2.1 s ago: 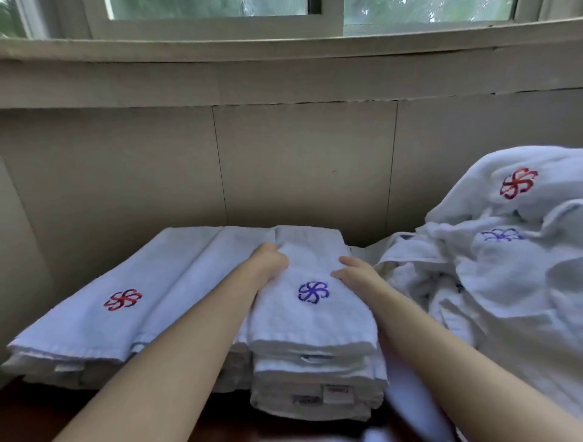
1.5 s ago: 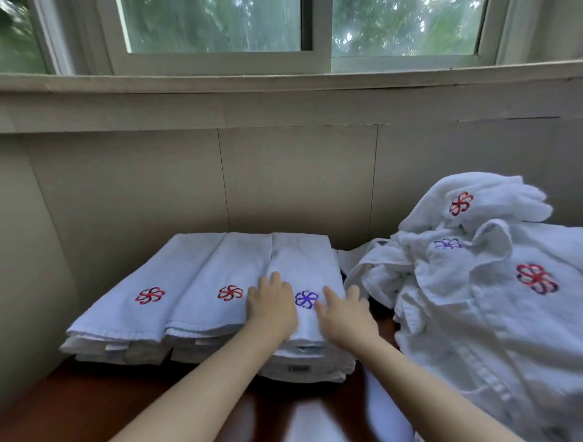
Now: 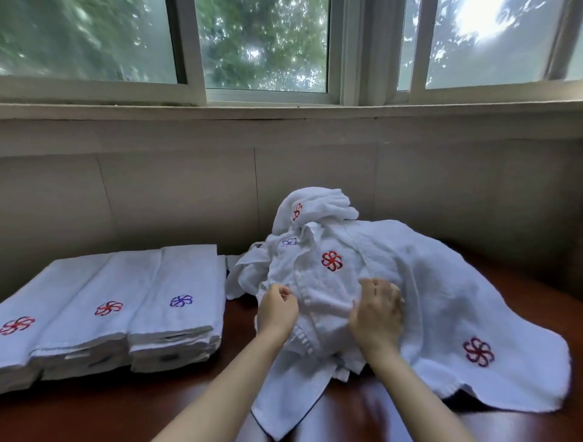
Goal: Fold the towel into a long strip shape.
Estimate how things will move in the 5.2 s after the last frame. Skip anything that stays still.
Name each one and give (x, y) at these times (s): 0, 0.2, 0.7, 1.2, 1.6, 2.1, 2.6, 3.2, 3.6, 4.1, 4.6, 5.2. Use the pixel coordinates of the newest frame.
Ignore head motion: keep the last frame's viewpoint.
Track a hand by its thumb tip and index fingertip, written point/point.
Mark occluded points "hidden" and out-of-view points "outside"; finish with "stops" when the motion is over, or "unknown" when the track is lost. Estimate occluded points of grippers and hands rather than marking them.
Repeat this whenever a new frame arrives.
white towel with red flower: (455, 310) (458, 311) (468, 330) (463, 365) (390, 380) (278, 420) outside outside (41, 330) outside outside outside
left hand: (289, 295)/(293, 293) (317, 314)/(327, 322) (367, 336)/(365, 344) (370, 311)/(391, 344) (292, 363)/(315, 353) outside outside outside outside outside outside outside/(17, 425)
right hand: (353, 312)/(361, 292) (390, 339)/(415, 320) (392, 340)/(393, 338) (363, 345)/(362, 347) (374, 374)/(367, 379) outside (161, 396)/(120, 338) (273, 271)/(260, 246) (301, 189)/(302, 203) outside (278, 412)/(279, 400) (292, 404)/(281, 399)

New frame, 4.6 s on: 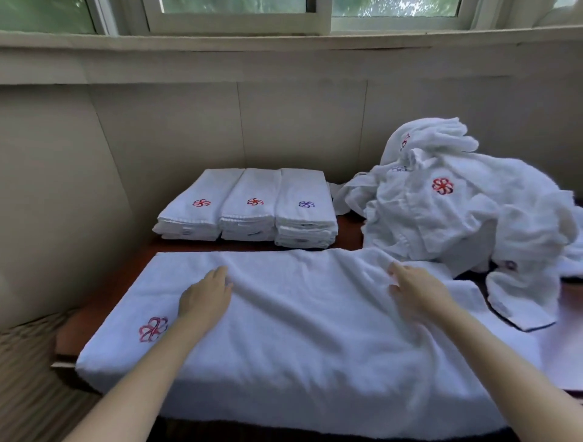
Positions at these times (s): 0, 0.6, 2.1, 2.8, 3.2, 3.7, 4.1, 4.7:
white towel with red flower: (305, 337) (297, 343) (313, 333) (308, 333) (292, 327) (299, 328) (299, 328) (330, 332)
left hand: (229, 277)/(224, 269) (210, 270)/(217, 255) (212, 290)/(199, 275) (177, 304)/(173, 297) (160, 295)/(151, 297) (175, 286)/(153, 277) (281, 284)/(271, 272) (333, 290)/(320, 268)
right hand: (391, 280)/(390, 275) (400, 279)/(391, 275) (401, 291)/(398, 295) (425, 305)/(415, 307) (351, 309)/(348, 307) (332, 317)/(327, 295) (421, 316)/(404, 285) (509, 315)/(487, 315)

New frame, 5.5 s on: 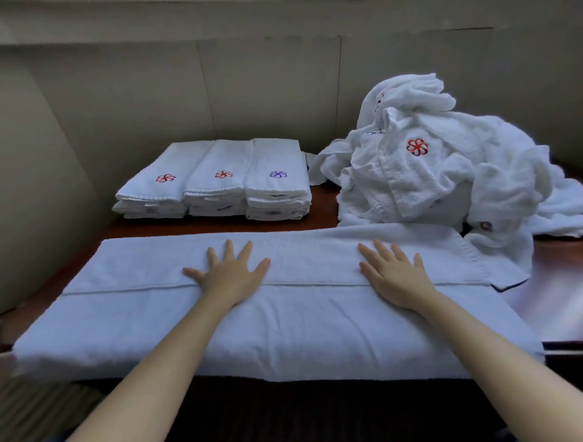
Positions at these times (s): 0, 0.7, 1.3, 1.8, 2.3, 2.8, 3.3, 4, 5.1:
white towel with red flower: (291, 301) (291, 301) (255, 268) (262, 259) (270, 259) (293, 260) (284, 284) (290, 285) (284, 287)
left hand: (268, 259)/(250, 242) (229, 377)/(247, 326) (86, 245)/(86, 253) (130, 228)/(126, 236) (139, 220)/(124, 221) (272, 244)/(260, 229) (254, 263)/(251, 243) (285, 267)/(273, 245) (249, 263)/(248, 244)
right hand: (362, 263)/(359, 245) (309, 381)/(282, 329) (383, 233)/(380, 232) (358, 221)/(367, 232) (365, 227)/(370, 228) (362, 230)/(373, 234) (447, 279)/(441, 284) (478, 282)/(472, 282) (308, 277)/(319, 269)

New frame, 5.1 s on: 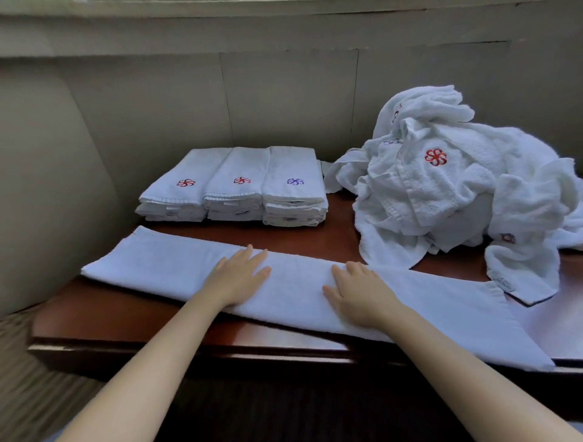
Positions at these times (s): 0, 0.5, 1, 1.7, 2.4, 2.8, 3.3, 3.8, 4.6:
white towel with red flower: (301, 292) (264, 288) (264, 287) (325, 282) (392, 296) (383, 295) (377, 295) (368, 290) (347, 319)
left hand: (267, 267)/(265, 249) (136, 248)/(142, 244) (88, 275)/(51, 272) (328, 300)/(344, 274) (312, 263)/(292, 233) (311, 272)/(296, 255) (314, 278)/(299, 260) (266, 255)/(235, 245) (300, 279)/(291, 252)
right hand: (326, 283)/(336, 276) (246, 277)/(250, 252) (248, 275)/(250, 254) (370, 230)/(349, 252) (491, 281)/(490, 283) (485, 267)/(481, 275) (476, 296)/(493, 306) (412, 276)/(415, 263) (353, 266)/(341, 254)

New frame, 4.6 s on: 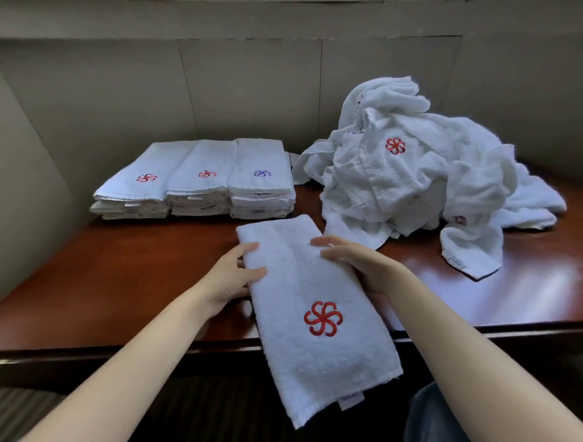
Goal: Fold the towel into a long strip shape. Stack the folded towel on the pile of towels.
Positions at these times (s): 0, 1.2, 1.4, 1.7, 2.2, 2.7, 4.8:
white towel with red flower: (314, 305) (159, 162) (157, 164) (153, 163) stops
white towel with red flower: (475, 205) (475, 205) (475, 205) (475, 205) (475, 205) (475, 205) (292, 253)
left hand: (267, 270)/(259, 244) (135, 169)/(129, 174) (131, 171)/(125, 169) (120, 173)/(103, 167) (132, 189)/(136, 172) (225, 193)/(233, 183) (232, 286)/(230, 290)
right hand: (319, 254)/(308, 243) (187, 156)/(188, 158) (186, 158)/(180, 150) (182, 157)/(182, 146) (153, 181)/(167, 168) (318, 175)/(315, 160) (365, 238)/(366, 185)

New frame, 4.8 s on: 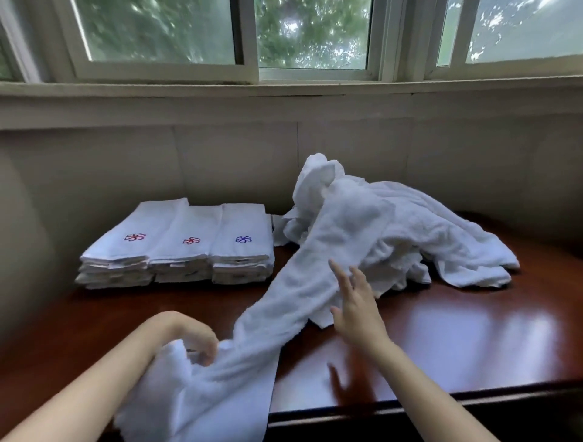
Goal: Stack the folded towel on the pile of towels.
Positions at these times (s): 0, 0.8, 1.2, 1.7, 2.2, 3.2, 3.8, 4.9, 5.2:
white towel with red flower: (269, 319) (249, 338) (249, 342) (229, 316) (198, 290) (209, 275) (246, 356) (240, 360) (234, 345)
left hand: (206, 361)/(203, 366) (149, 272)/(152, 274) (177, 340)/(186, 303) (144, 287)/(145, 286) (81, 203)/(78, 196) (19, 106)/(10, 107) (184, 317)/(173, 302) (136, 303)/(137, 302) (101, 269)/(105, 255)
right hand: (332, 306)/(329, 257) (294, 293)/(304, 312) (269, 364)/(286, 358) (323, 313)/(315, 312) (262, 241)/(278, 236) (393, 106)/(409, 122) (302, 301)/(312, 287) (355, 282)/(352, 276) (344, 255)/(340, 249)

